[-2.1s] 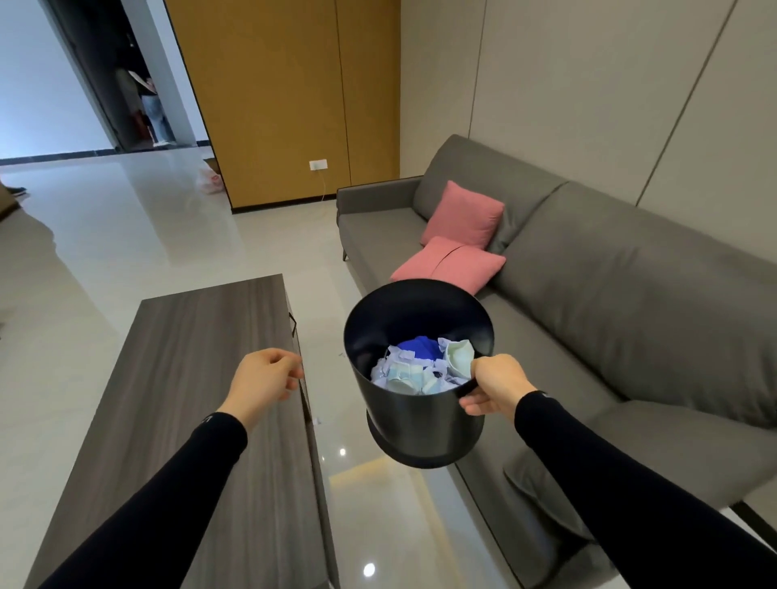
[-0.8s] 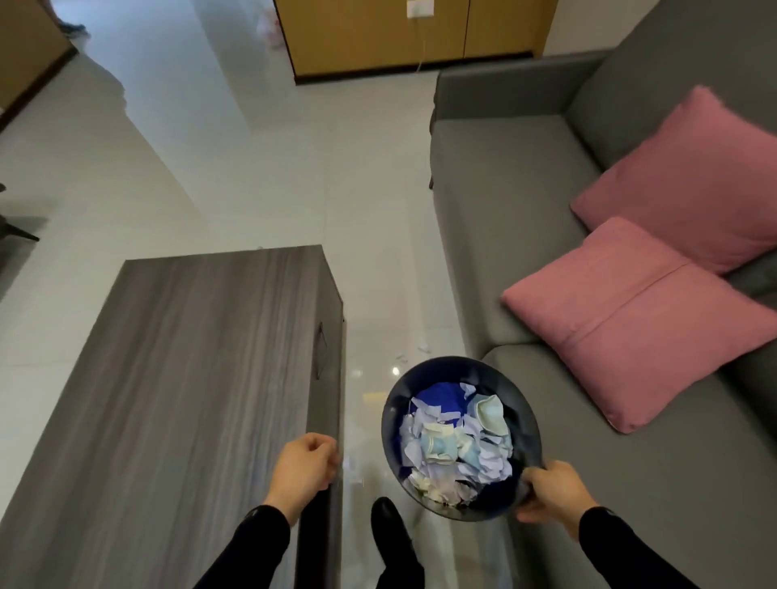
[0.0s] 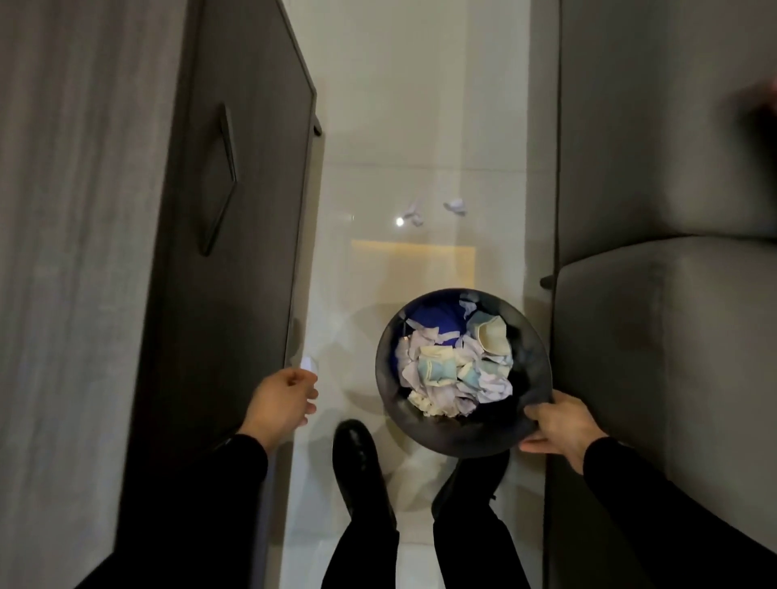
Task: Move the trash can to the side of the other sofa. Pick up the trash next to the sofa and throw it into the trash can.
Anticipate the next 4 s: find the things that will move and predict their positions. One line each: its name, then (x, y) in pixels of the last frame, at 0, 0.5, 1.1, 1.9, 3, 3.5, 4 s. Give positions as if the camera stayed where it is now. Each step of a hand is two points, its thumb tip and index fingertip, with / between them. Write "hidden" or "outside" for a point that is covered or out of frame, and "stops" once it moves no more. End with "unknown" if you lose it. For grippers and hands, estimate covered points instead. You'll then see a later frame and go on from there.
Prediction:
black trash can: (463, 373) (453, 367) (453, 367) (453, 367) (453, 367) (457, 324) outside
left hand: (310, 379)/(317, 387) (314, 401)/(323, 401) (333, 362)/(309, 348) (425, 223)/(418, 209) (419, 372)/(415, 355) (367, 341)/(376, 334) unknown
right hand: (530, 411)/(520, 398) (501, 326)/(517, 299) (446, 234)/(431, 220) (455, 224)/(452, 216) (512, 407)/(505, 411) (495, 402)/(480, 394) unknown

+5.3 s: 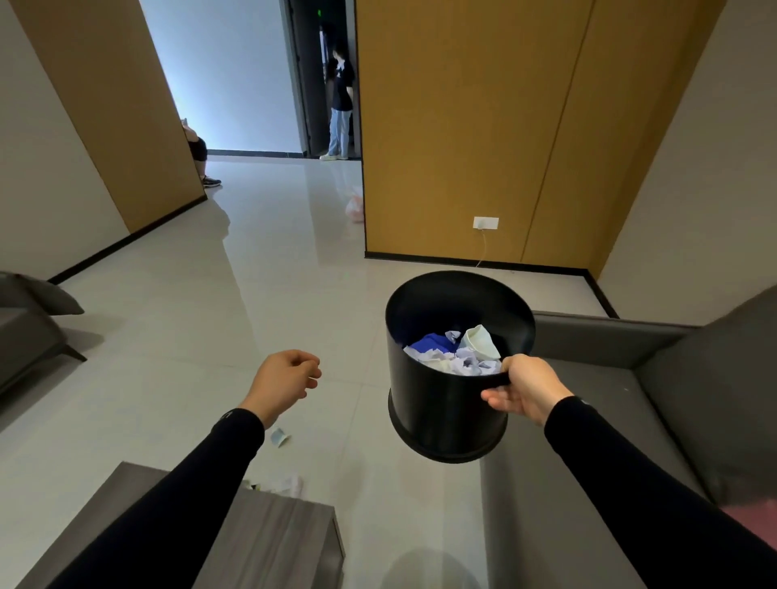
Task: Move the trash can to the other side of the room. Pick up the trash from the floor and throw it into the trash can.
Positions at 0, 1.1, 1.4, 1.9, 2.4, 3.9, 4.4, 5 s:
black trash can: (456, 364) (320, 297) (308, 315) (296, 333) (301, 364) (297, 379) stops
blue and white paper cup: (293, 486) (293, 486) (293, 486) (293, 486) (293, 486) (293, 486) (272, 450) (250, 448)
blue and white paper cup: (279, 437) (279, 437) (279, 437) (279, 437) (279, 437) (279, 437) (279, 437) (237, 433)
long plastic package with black and yellow top: hidden (273, 489) (273, 489) (273, 489) (273, 489) (273, 489) (273, 489) (240, 477)
left hand: (309, 365)/(320, 364) (260, 280)/(264, 282) (246, 294)/(250, 295) (244, 312)/(248, 311) (266, 365)/(270, 363) (257, 471)/(254, 477) (268, 481)/(254, 484) (239, 476)/(239, 475)
right hand: (506, 374)/(493, 371) (359, 253)/(354, 255) (337, 262)/(334, 262) (311, 281)/(310, 280) (316, 329)/(316, 329) (265, 436)/(257, 435) (271, 445)/(266, 439) (251, 441)/(236, 443)

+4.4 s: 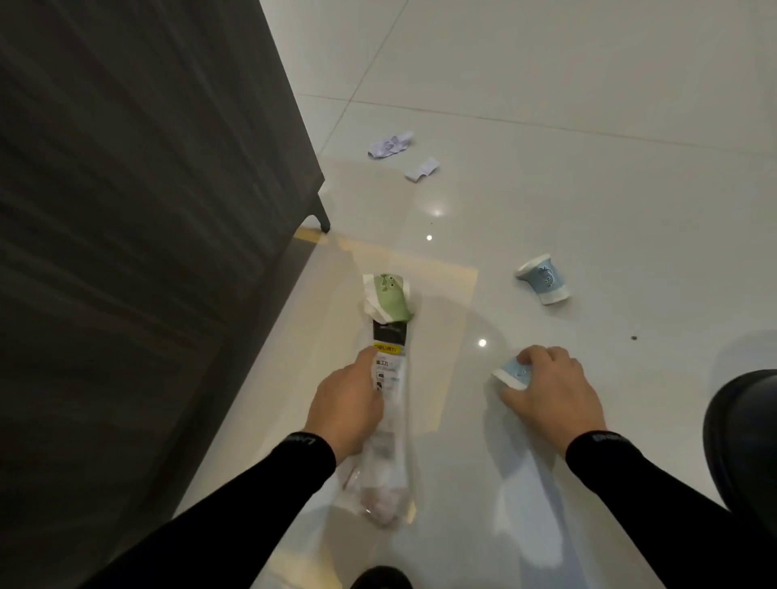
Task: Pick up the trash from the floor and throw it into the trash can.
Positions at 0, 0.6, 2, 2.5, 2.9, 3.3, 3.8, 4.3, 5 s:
crushed green paper cup: (387, 298) hidden outside outside stops
blue and white paper cup: (515, 373) (521, 306) hidden hidden hidden hidden hidden hidden hidden
long plastic package with black and yellow top: (387, 395) (416, 304) hidden outside stops
small drink bottle with straw: (374, 492) (374, 492) outside outside stops
long crumpled paper scrap: (390, 146) (390, 146) (390, 146) (390, 146) (390, 146) (390, 146) (390, 146) (409, 142) (482, 83)
left hand: (373, 385)/(377, 344) (409, 303)/(404, 301) unknown
right hand: (496, 377)/(520, 355) (508, 311)/(507, 273) unknown

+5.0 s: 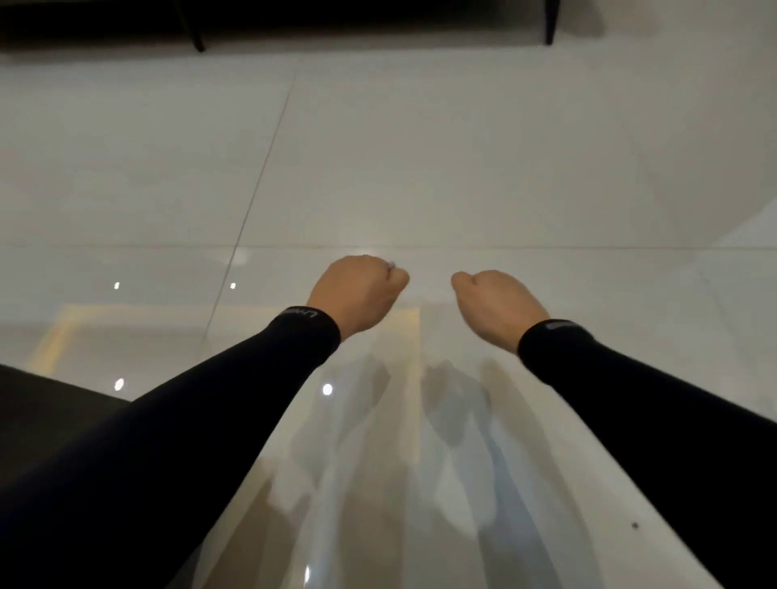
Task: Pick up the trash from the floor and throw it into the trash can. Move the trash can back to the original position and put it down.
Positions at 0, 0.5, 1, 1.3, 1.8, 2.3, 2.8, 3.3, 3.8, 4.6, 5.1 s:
long crumpled paper scrap: (391, 265) outside hidden hidden hidden hidden hidden hidden hidden hidden hidden
left hand: (388, 268)/(373, 297) outside outside outside outside outside unknown

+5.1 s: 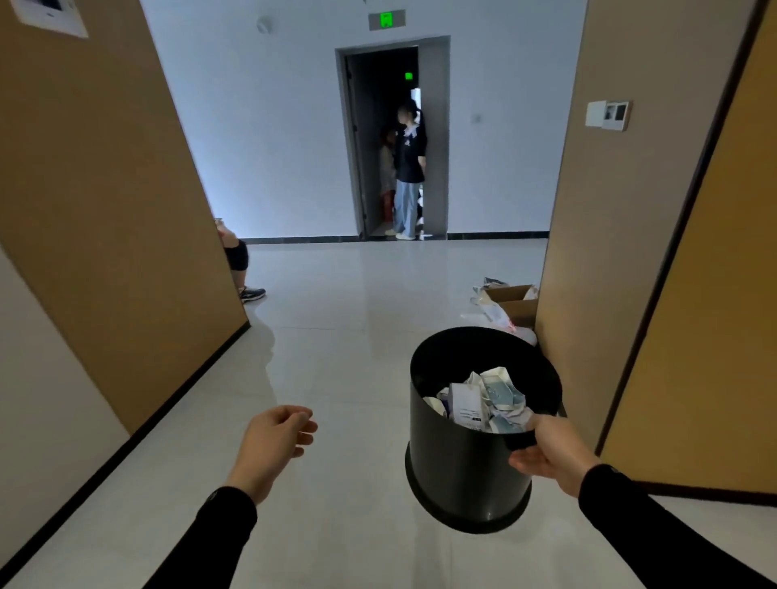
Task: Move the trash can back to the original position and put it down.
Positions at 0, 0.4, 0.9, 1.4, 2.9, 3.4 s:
black trash can: (478, 427) (450, 330) (443, 257) (466, 249) (539, 393) (536, 409)
left hand: (301, 415)/(314, 415) (343, 308)/(351, 309) (375, 244)/(380, 244) (432, 227)/(434, 228) (527, 357)/(527, 358) (520, 369)/(520, 370)
right hand: (528, 428)/(522, 429) (482, 326)/(474, 336) (467, 265)/(460, 269) (486, 267)/(478, 268) (521, 398)/(526, 400) (521, 413)/(524, 416)

